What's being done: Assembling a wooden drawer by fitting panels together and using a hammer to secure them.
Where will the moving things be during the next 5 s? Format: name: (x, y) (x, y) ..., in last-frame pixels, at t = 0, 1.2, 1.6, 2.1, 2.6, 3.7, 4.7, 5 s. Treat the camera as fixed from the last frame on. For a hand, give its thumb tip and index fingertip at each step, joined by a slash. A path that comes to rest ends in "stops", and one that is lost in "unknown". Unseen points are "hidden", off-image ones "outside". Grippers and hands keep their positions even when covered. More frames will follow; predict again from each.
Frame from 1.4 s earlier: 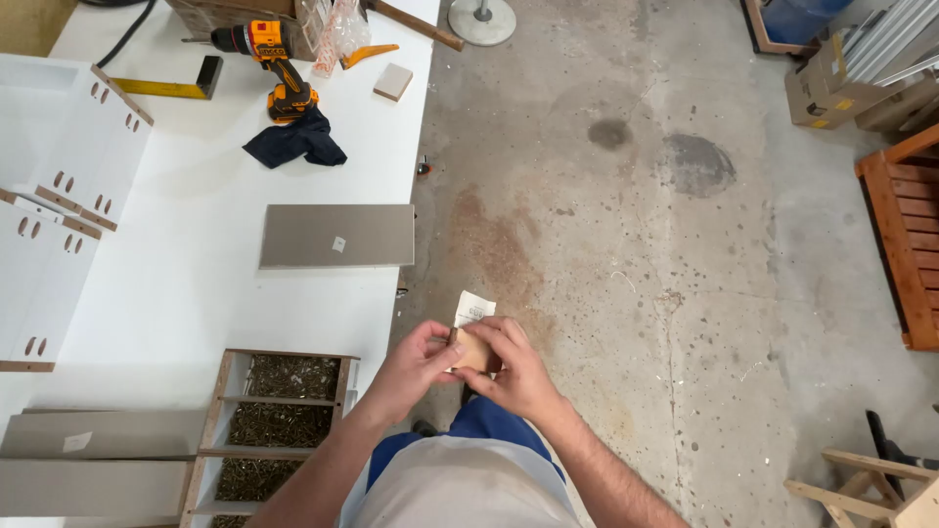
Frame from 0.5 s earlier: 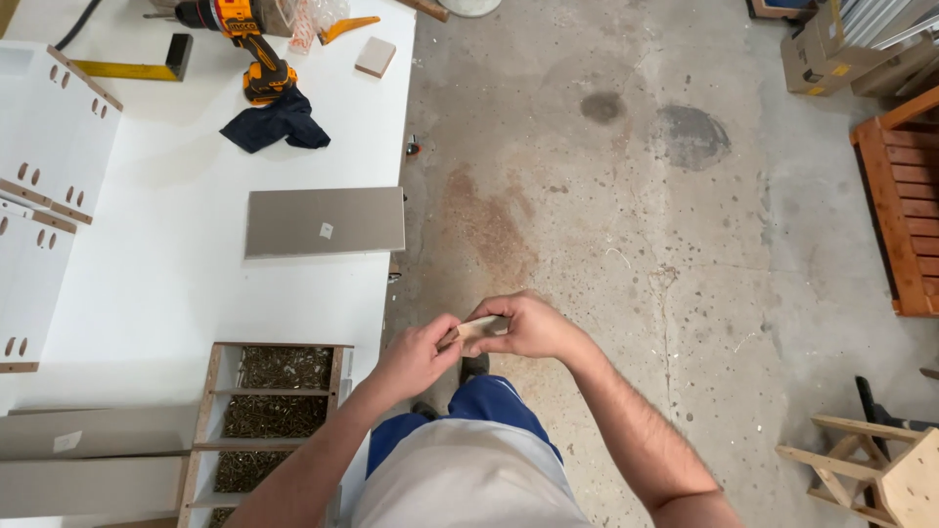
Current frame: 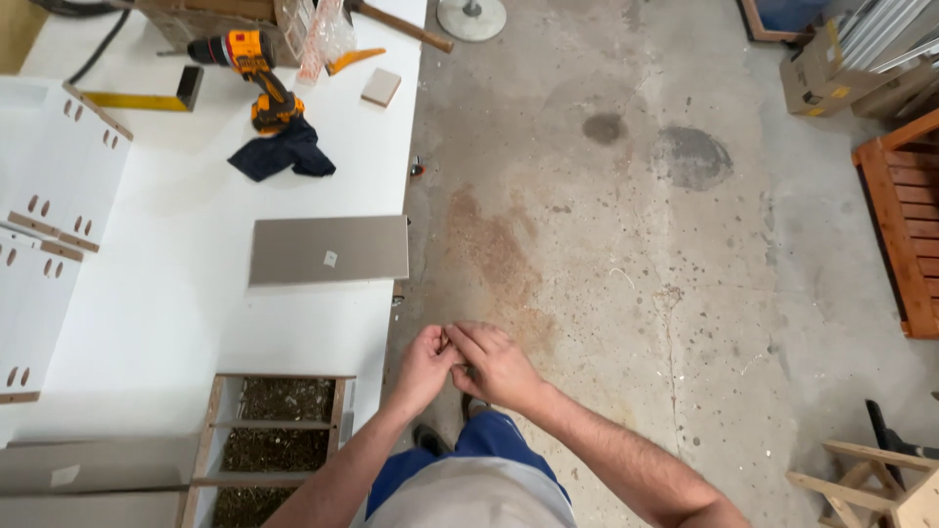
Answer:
sandpaper-wrapped wooden block: (452, 346) (422, 262) (409, 268) (405, 265) (404, 257) (405, 229) (404, 260) (405, 261)
left hand: (456, 341)/(453, 337) (380, 218)/(369, 214) (378, 220)/(367, 221) stops
right hand: (452, 364)/(447, 330) (417, 281)/(421, 263) (401, 283)/(404, 268) (397, 280)/(398, 268) (398, 270)/(398, 258) (400, 245)/(397, 232) (397, 275)/(396, 264) (401, 276)/(398, 265)

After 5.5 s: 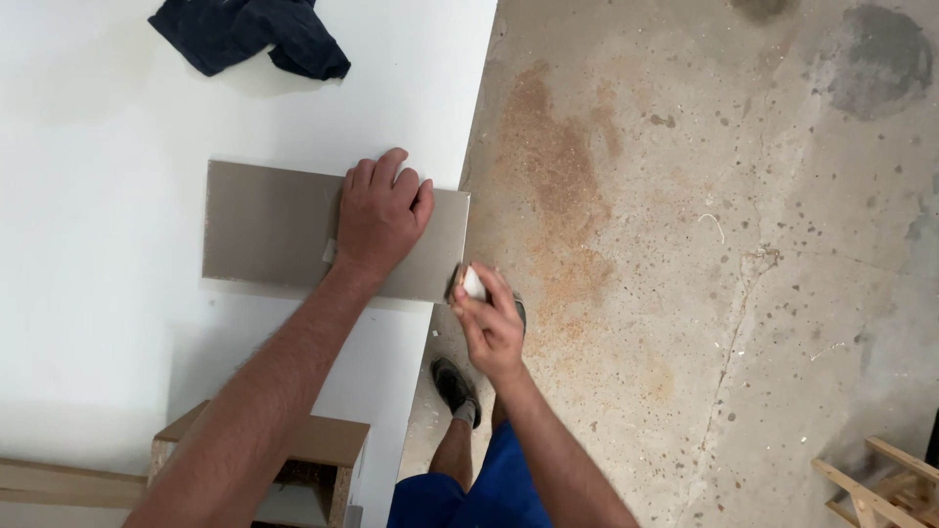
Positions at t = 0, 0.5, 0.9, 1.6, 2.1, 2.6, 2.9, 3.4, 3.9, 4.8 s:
sandpaper-wrapped wooden block: (468, 285) (481, 202) (475, 234) (469, 274) (470, 256) (468, 270) (469, 303) (508, 407) outside outside
grey rectangular drawer panel: (333, 232) (333, 232) (333, 232) (333, 232) (333, 232) (333, 232) (333, 232) (328, 246) (362, 222) (362, 222)
left hand: (425, 181)/(408, 191) (427, 184)/(409, 193) (427, 182)/(412, 190) (428, 178)/(409, 189) (428, 181)/(410, 191) (428, 179)/(411, 191) (429, 177)/(413, 189) (453, 226)/(424, 204) outside outside
right hand: (455, 305)/(454, 292) (467, 221)/(469, 200) (459, 252)/(458, 234) (458, 298)/(457, 285) (457, 277)/(452, 263) (456, 289)/(452, 275) (457, 325)/(448, 314) (537, 422)/(520, 397) outside outside

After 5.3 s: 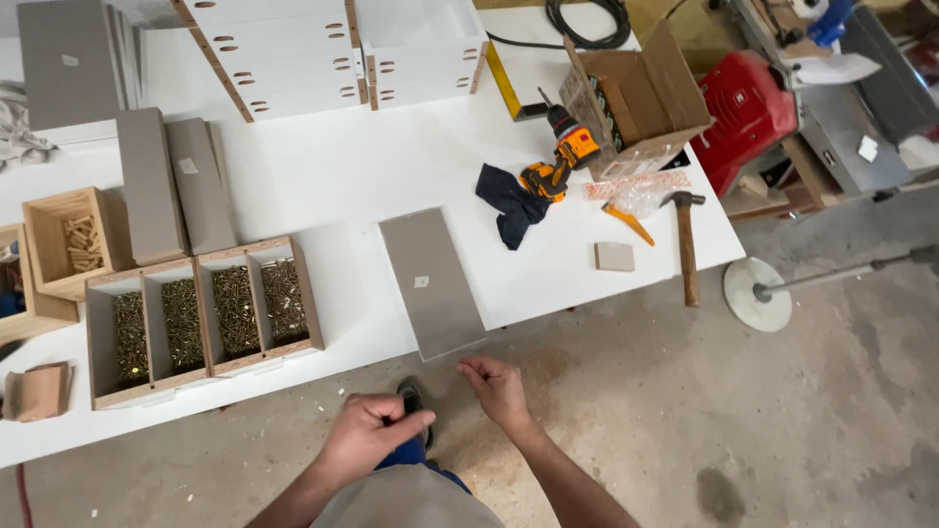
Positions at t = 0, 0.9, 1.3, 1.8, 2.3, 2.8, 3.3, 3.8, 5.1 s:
grey rectangular drawer panel: (431, 283) (435, 301) (420, 473) outside outside outside outside outside (350, 296)
dark navy cloth: (511, 202) (511, 202) (511, 202) (511, 202) (511, 202) (511, 202) (511, 202) (511, 202) (609, 336)
left hand: (430, 414)/(379, 432) (432, 361)/(456, 362) outside outside outside outside outside outside (366, 309)/(354, 302)
right hand: (460, 369)/(458, 368) (459, 275)/(458, 284) (451, 434)/(442, 432) outside outside outside outside outside (606, 353)/(604, 352)

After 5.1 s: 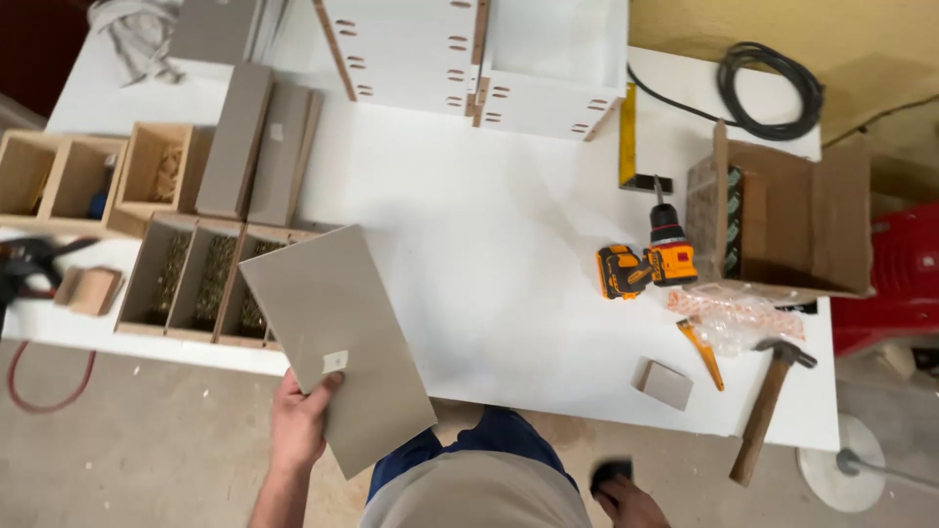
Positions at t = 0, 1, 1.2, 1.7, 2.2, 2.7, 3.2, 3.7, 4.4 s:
grey rectangular drawer panel: (337, 345) (482, 300) (475, 305) (466, 303) stops
dark navy cloth: (610, 475) (605, 341) stops
left hand: (336, 376)/(332, 360) (402, 283)/(387, 272) (401, 296)/(392, 290) (403, 300)/(389, 292) (517, 326)/(493, 279) (475, 358)/(479, 366) (385, 399)/(339, 333) (139, 216)/(133, 212) (159, 191)/(172, 189)
right hand: (596, 496)/(596, 491) (563, 308)/(560, 288) (549, 287)/(566, 279) (524, 298)/(550, 282) (546, 321)/(550, 312) (481, 354)/(468, 340) (341, 329)/(277, 366) (357, 359)/(353, 370) (413, 342)/(407, 354)

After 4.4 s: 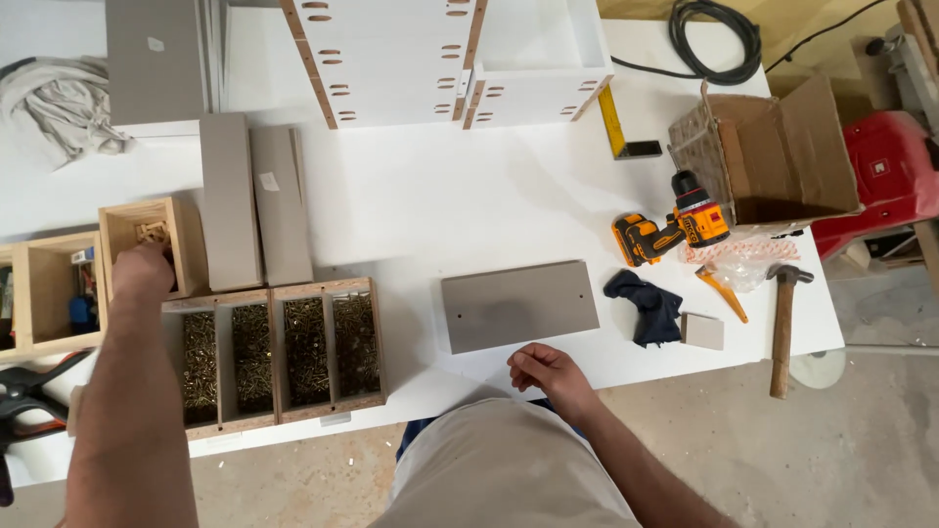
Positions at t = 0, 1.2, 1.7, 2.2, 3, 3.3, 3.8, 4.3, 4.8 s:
wooden-handled claw hammer: (782, 323) (782, 323) (782, 323) (782, 323) (782, 323) (782, 323) (782, 323) (782, 323) (795, 303)
small wooden dowel: hidden (486, 317) (456, 311) stops
small wooden dowel: hidden (465, 315) hidden hidden (544, 338) (580, 298) stops
left hand: (154, 265)/(164, 258) (473, 326)/(468, 313) (481, 354)/(471, 344) (480, 351)/(467, 338) (547, 350)/(538, 338) (565, 336)/(555, 320) (567, 336)/(554, 323) (564, 335)/(553, 324) (550, 292)/(550, 282)
right hand: (516, 357)/(512, 369) (492, 316)/(485, 311) (460, 313)/(457, 309) (464, 317)/(459, 314) (555, 342)/(552, 342) (585, 294)/(586, 291) (578, 294)/(583, 297) (579, 294)/(582, 295) (766, 313)/(791, 316)

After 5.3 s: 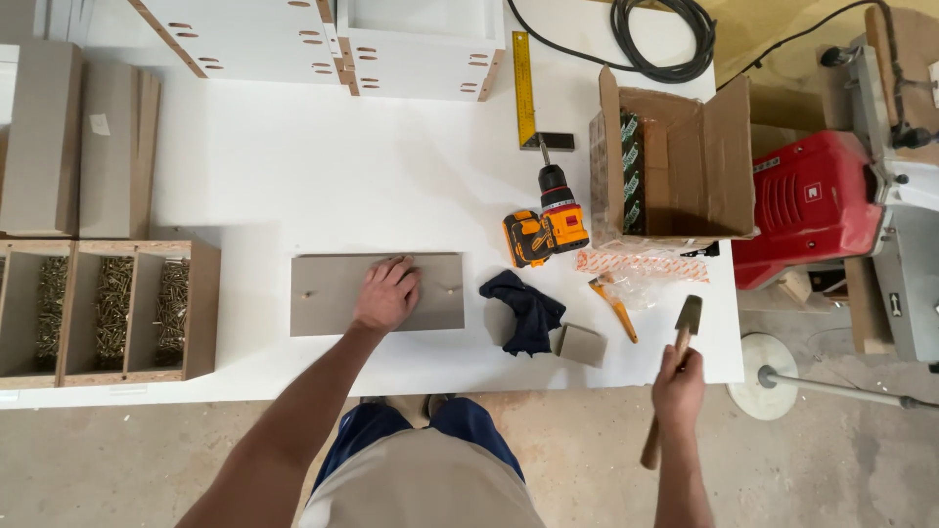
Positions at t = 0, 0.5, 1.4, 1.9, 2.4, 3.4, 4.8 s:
wooden-handled claw hammer: (676, 361) (469, 354) (470, 343) (460, 343) (465, 336) (463, 343) (637, 393)
left hand: (416, 282)/(417, 275) (413, 287)/(416, 275) (412, 285)/(413, 278) (411, 286)/(413, 278) (411, 286)/(413, 277) (413, 287)/(414, 276) (442, 295)/(443, 275)
right hand: (667, 350)/(677, 354) (464, 354)/(472, 355) (464, 347)/(473, 340) (456, 340)/(465, 334) (459, 342)/(464, 350) (461, 342)/(466, 337) (653, 350)/(659, 362)

